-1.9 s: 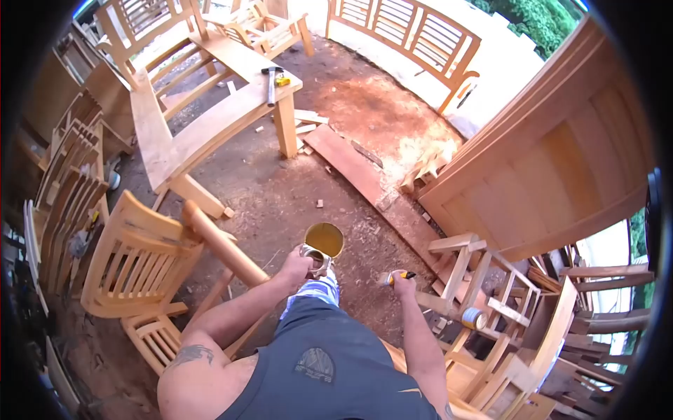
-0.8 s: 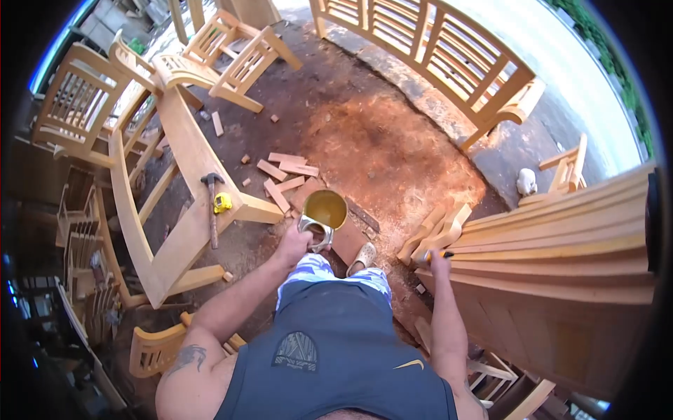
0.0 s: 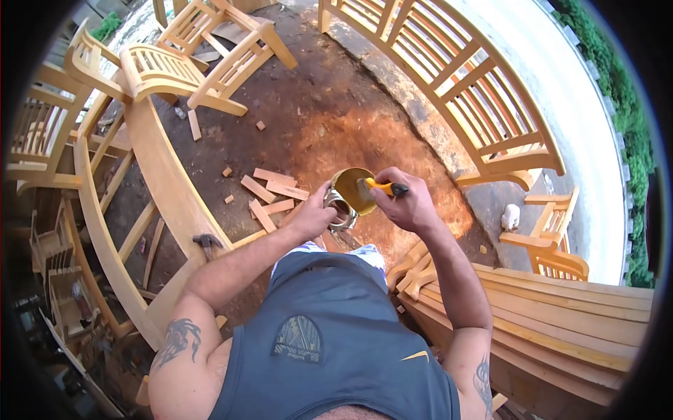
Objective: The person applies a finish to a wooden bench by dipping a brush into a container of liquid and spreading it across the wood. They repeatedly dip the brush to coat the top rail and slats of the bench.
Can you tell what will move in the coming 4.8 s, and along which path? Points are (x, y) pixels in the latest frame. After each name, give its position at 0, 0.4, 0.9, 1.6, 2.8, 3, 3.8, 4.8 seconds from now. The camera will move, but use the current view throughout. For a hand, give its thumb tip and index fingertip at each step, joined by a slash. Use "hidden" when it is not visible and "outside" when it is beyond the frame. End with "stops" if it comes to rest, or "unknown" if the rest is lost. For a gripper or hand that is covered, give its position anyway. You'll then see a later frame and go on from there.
metal can with handle: (351, 193) (330, 132) (336, 54) (331, 1) outside outside outside outside
yellow and black paintbrush: (382, 189) (343, 118) (348, 42) outside outside outside outside outside
left hand: (334, 213)/(332, 181) (318, 147)/(322, 127) (330, 65)/(331, 55) (318, 3)/(324, 1) outside outside outside outside
right hand: (375, 189)/(382, 181) (337, 121)/(344, 115) (342, 43)/(349, 41) outside outside outside outside outside

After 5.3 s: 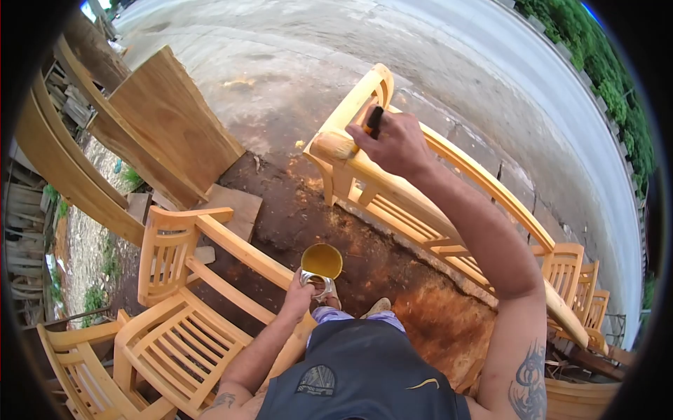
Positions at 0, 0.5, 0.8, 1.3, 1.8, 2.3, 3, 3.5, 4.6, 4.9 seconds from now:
metal can with handle: (321, 265) (324, 261) (323, 261) (328, 262) (333, 263) (331, 264) (334, 267) (332, 266) (333, 264) (338, 261)
yellow and black paintbrush: (367, 128) (401, 153) (407, 150) (322, 83) (441, 139) (366, 110) (368, 88) (361, 94) (356, 101) (397, 133)
left hand: (311, 289)/(311, 268) (313, 286)/(312, 263) (312, 285)/(312, 263) (325, 290)/(319, 268) (335, 288)/(328, 271) (334, 292)/(327, 273) (338, 295)/(331, 278) (336, 291)/(330, 277) (338, 292)/(333, 274) (341, 287)/(338, 271)
right hand: (352, 128)/(372, 137) (385, 145)/(405, 152) (395, 140)/(411, 150) (309, 76)/(325, 85) (431, 125)/(441, 139) (361, 98)/(368, 108) (367, 73)/(368, 89) (358, 76)/(361, 92) (341, 99)/(358, 100) (390, 126)/(404, 133)

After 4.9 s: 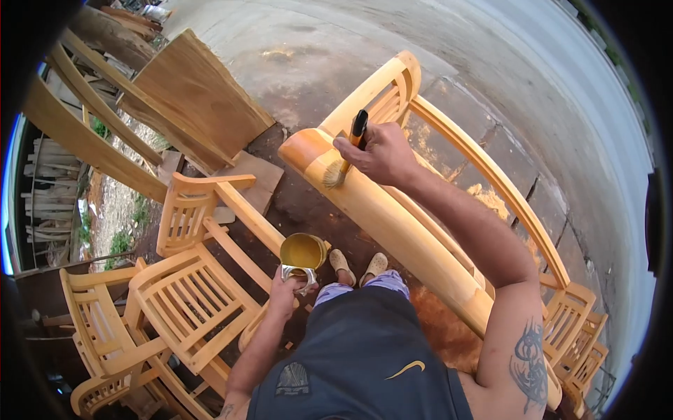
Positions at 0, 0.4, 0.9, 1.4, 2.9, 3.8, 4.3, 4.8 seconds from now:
yellow and black paintbrush: (348, 150) (390, 152) (364, 135) (314, 248) (332, 232) (350, 167) (450, 240) (401, 251)
left hand: (297, 280)/(301, 264) (297, 282)/(300, 265) (300, 280)/(302, 263) (299, 287)/(299, 257) (286, 280)/(285, 248) (296, 282)/(299, 257) (301, 280)/(303, 259) (305, 287)/(306, 265)
right hand: (338, 143)/(360, 149) (383, 136)/(394, 147) (357, 122)/(367, 131) (312, 256)/(316, 243) (333, 235)/(337, 226) (356, 173)/(355, 160) (465, 253)/(458, 238) (407, 256)/(406, 250)

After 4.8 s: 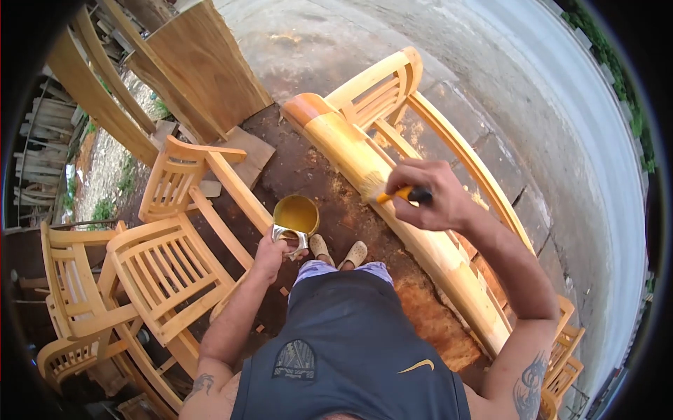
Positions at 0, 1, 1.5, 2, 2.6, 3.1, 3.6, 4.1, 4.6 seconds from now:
metal can with handle: (296, 218) (292, 232) (307, 223) (317, 210) (323, 200) (318, 194) (319, 192) (325, 198) (345, 216)
yellow and black paintbrush: (393, 194) (305, 98) (498, 256) (376, 95) (393, 139) (411, 138) (392, 92) (419, 158) (516, 297)
left hand: (288, 246)/(291, 225) (286, 264)/(287, 239) (296, 245)/(302, 230) (299, 231)/(306, 213) (301, 213)/(311, 193) (296, 208)/(306, 188) (299, 206)/(309, 187) (303, 206)/(316, 189) (328, 216)/(344, 202)
right hand: (399, 200)/(398, 193) (304, 104)/(313, 103) (504, 252)/(500, 250) (380, 90)/(378, 93) (387, 122)/(394, 137) (412, 116)/(414, 126) (400, 80)/(399, 86) (429, 149)/(428, 151) (525, 283)/(523, 290)

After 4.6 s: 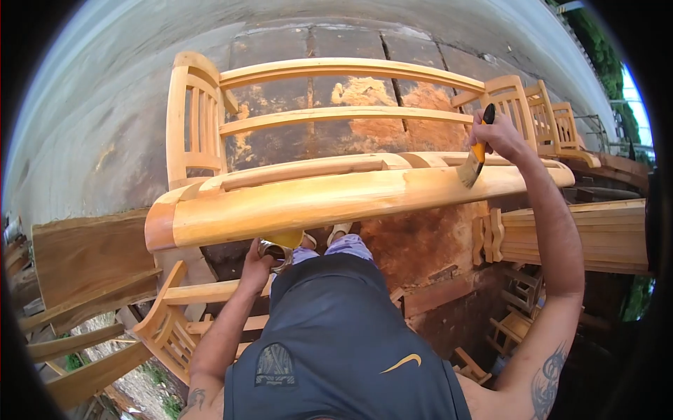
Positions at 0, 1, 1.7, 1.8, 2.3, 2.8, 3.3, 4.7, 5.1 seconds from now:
metal can with handle: (282, 241) (303, 238) (296, 242) (296, 241) (291, 244) (286, 245) stops
yellow and black paintbrush: (477, 149) (372, 111) (355, 126) (362, 135) (343, 126) (367, 103) (374, 130) (418, 123) (407, 129)
left hand: (272, 260)/(269, 234) (294, 253)/(294, 233) (286, 257)/(281, 232) (285, 256)/(280, 231) (282, 256)/(279, 232) (278, 256)/(276, 233) (274, 255)/(274, 235) stops
right hand: (473, 129)/(477, 136) (361, 102)/(365, 100) (344, 127)/(351, 123) (353, 134)/(359, 129) (344, 136)/(345, 124) (358, 115)/(369, 107) (363, 119)/(377, 116) (408, 102)/(421, 114) (398, 114)/(411, 122)

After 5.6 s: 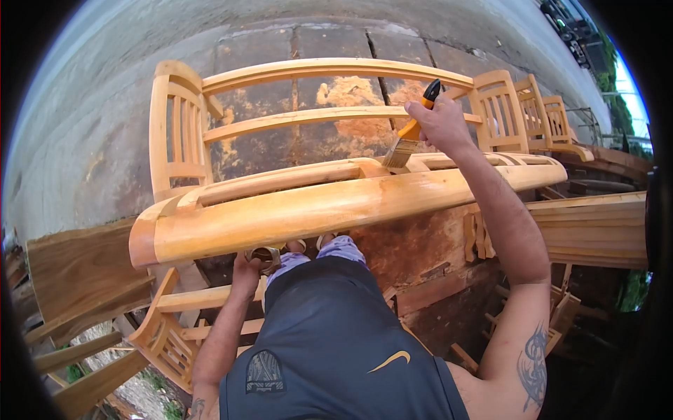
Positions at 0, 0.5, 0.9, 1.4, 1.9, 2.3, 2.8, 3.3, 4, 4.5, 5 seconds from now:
metal can with handle: (264, 255) (266, 256) (268, 256) (268, 257) (265, 257) (260, 253) (245, 263) (261, 292) (263, 290) (256, 285) (248, 286)
yellow and black paintbrush: (413, 127) (406, 134) (372, 127) (403, 134) (336, 142) (229, 161) (233, 304) (258, 310) (298, 297) (290, 309) (259, 258)
left hand: (260, 262)/(261, 245) (261, 264)/(260, 245) (261, 264)/(261, 246) (264, 264)/(262, 245) (262, 264)/(259, 245) (255, 270)/(244, 245) (244, 292)/(229, 266) (268, 319)/(246, 292) (265, 322)/(246, 292) (264, 317)/(244, 287) (255, 316)/(233, 289)
right hand: (407, 102)/(419, 115) (405, 107)/(415, 118) (364, 108)/(377, 114) (391, 106)/(407, 119) (317, 142)/(339, 130) (225, 160)/(233, 143) (248, 312)/(231, 307) (267, 312)/(255, 310) (311, 293)/(307, 288) (324, 306)/(304, 318) (289, 253)/(275, 232)

